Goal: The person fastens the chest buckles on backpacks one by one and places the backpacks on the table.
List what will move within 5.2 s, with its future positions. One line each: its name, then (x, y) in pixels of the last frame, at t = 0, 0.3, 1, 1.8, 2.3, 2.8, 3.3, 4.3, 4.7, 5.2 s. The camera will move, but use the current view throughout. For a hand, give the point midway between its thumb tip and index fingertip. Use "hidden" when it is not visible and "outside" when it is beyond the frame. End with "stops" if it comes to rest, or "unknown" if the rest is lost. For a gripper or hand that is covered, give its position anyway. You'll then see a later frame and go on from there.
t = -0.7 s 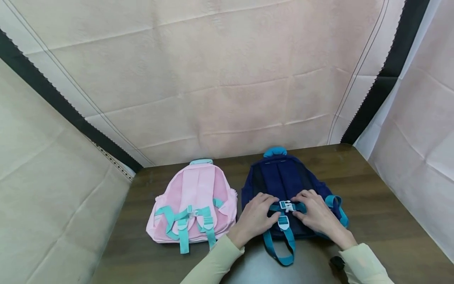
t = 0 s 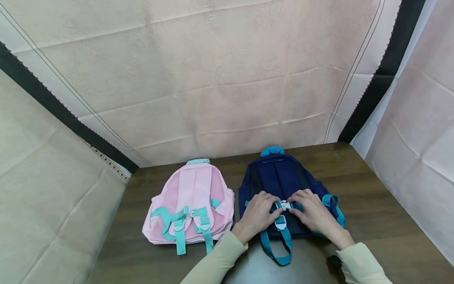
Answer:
left hand: (279, 205) (278, 204) (277, 203) (278, 203) (280, 203) (281, 203) (282, 203) (268, 203) (244, 202) (204, 203)
right hand: (287, 207) (289, 204) (290, 200) (290, 201) (289, 201) (289, 201) (288, 202) (276, 205) (256, 207) (222, 209)

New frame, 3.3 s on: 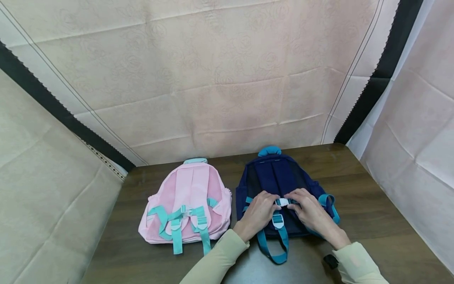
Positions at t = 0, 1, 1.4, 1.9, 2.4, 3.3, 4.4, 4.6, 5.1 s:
chest buckle with mint straps on pink backpack: (188, 211) (188, 211) (188, 211) (188, 211) (188, 210) (185, 208) (188, 203) stops
left hand: (279, 203) (265, 203) (242, 202) (202, 202) (183, 209) (176, 207) (180, 206) stops
right hand: (285, 201) (273, 205) (253, 206) (220, 209) (191, 214) (188, 210) (191, 203) stops

